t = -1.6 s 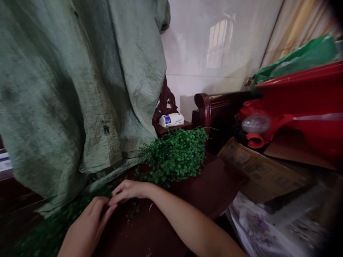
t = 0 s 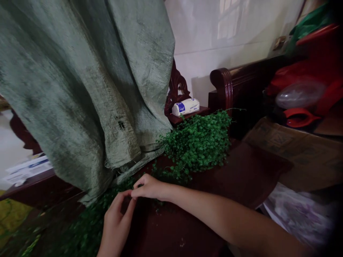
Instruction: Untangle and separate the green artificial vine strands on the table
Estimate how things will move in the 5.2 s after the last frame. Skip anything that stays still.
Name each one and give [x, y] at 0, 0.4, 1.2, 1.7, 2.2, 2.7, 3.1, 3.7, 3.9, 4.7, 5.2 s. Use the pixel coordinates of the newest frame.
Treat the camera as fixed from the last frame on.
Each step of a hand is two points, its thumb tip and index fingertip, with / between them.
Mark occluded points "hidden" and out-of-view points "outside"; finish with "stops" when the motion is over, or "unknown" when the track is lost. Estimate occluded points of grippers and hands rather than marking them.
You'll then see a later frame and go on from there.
green artificial vine strand: [152, 201] [152, 201] [148, 190] [148, 197] hidden hidden hidden [148, 192] [156, 214] [146, 199] [138, 194]
right hand: [131, 197]/[136, 198] [128, 192]/[137, 191] [138, 172]/[137, 183] [136, 187]/[131, 191] [128, 194]/[127, 196] [125, 192]/[125, 190] [129, 204]/[134, 200] [142, 184]/[128, 176] [125, 196]/[130, 198] [141, 189]/[137, 188] [141, 183]/[137, 183]

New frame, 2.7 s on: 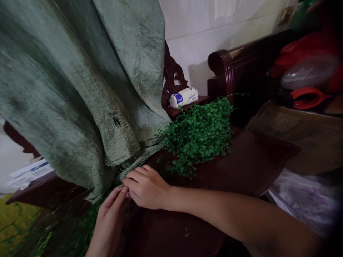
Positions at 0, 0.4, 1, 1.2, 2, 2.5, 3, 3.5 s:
green artificial vine strand: hidden hidden [148, 188] [160, 207] [149, 194] [140, 190] [133, 194] [138, 195]
left hand: [133, 191]/[130, 187] [136, 195]/[134, 202] [141, 198]/[139, 195] [147, 199]/[146, 196] [131, 192]/[135, 187] [139, 194]/[134, 182] [130, 188]/[129, 186] [128, 186]/[131, 185]
right hand: [126, 189]/[126, 187] [131, 200]/[137, 196] [138, 181]/[122, 174] [127, 193]/[133, 194] [144, 185]/[139, 184] [143, 178]/[138, 179] [133, 188]/[130, 186] [139, 165]/[128, 161]

